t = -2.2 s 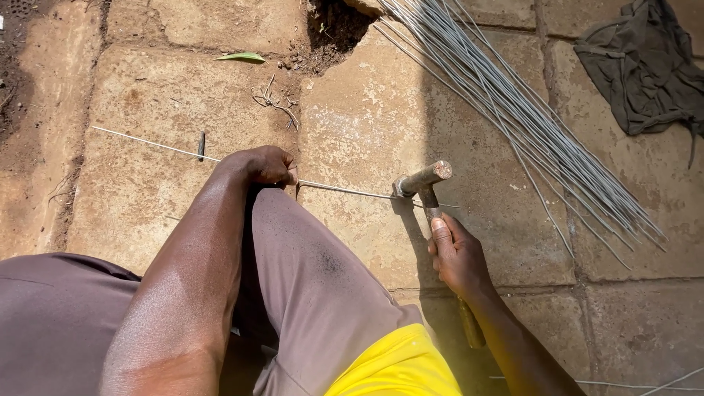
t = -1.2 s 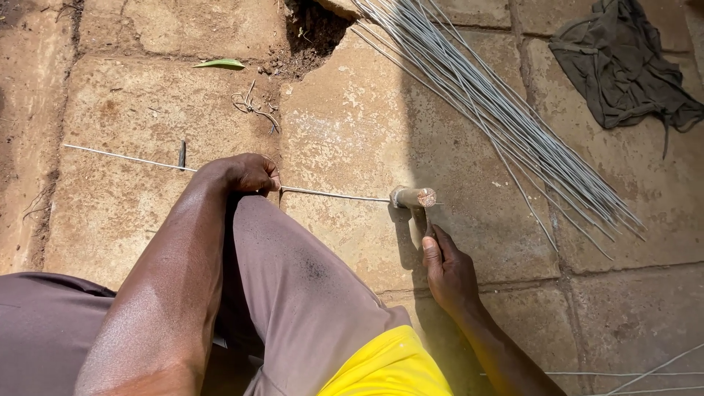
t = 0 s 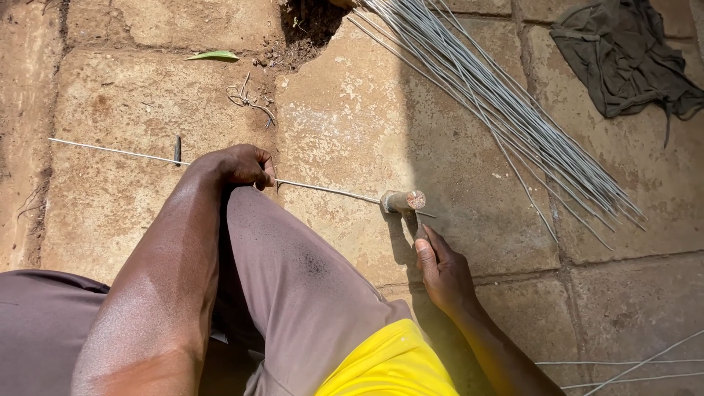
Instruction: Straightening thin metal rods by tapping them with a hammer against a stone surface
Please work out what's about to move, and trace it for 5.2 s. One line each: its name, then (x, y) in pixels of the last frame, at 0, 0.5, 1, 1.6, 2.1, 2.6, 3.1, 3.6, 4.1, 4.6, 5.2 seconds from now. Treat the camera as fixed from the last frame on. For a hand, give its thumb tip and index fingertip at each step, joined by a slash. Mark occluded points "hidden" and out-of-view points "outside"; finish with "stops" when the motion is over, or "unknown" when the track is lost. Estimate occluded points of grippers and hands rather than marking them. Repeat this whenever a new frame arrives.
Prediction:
metal hammer with long handle: (416, 227) (387, 219) (379, 215) (409, 226) (424, 221) (416, 219) (418, 214) (411, 218) (401, 212) (410, 208) (406, 209)
right hand: (423, 244)/(422, 229) (395, 234)/(392, 216) (388, 230)/(383, 213) (415, 247)/(414, 227) (431, 238)/(429, 219) (423, 237)/(419, 217) (427, 231)/(423, 215) (417, 237)/(418, 215) (406, 234)/(404, 211) (415, 229)/(414, 207) (407, 229)/(406, 206)

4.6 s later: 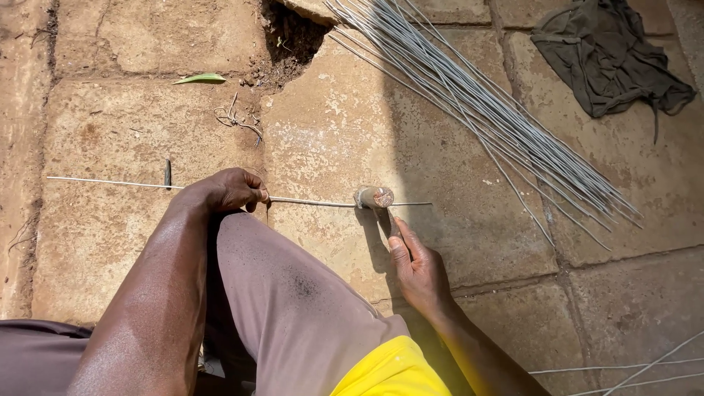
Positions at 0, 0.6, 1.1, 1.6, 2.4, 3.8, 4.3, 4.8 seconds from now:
metal hammer with long handle: (386, 224) (381, 225) (381, 225) (445, 284) (487, 303) (443, 270) (405, 222) (386, 209)
thin metal rod: (240, 195) (224, 197) (241, 194) (261, 183) (533, 86) (308, 205) stops
left hand: (260, 200)/(258, 209) (260, 200)/(260, 210) (264, 198)/(265, 207) (290, 192)/(283, 194) (450, 199)/(447, 183) (255, 214)/(247, 223) (255, 212)/(248, 213) (253, 215)/(248, 216)
right hand: (395, 243)/(394, 221) (387, 244)/(386, 221) (389, 242)/(386, 220) (437, 297)/(444, 284) (414, 224)/(395, 224) (449, 281)/(433, 280) (415, 224)/(404, 249) (392, 212)/(385, 241)

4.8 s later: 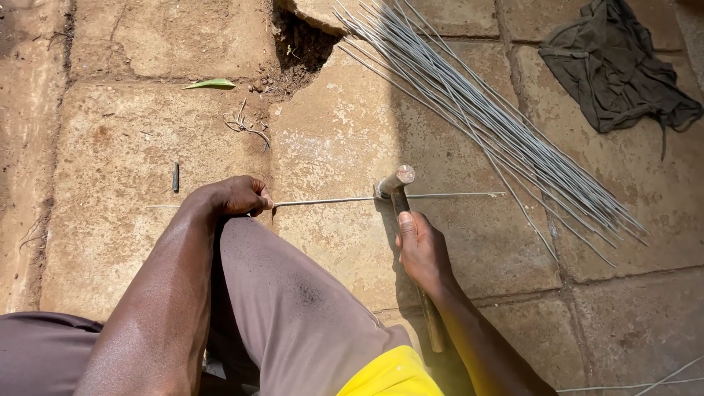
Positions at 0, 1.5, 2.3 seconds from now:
metal hammer with long handle: (401, 207) (452, 241) (445, 246)
right hand: (407, 212)/(399, 240) (449, 247)/(430, 259) (444, 250)/(426, 270)

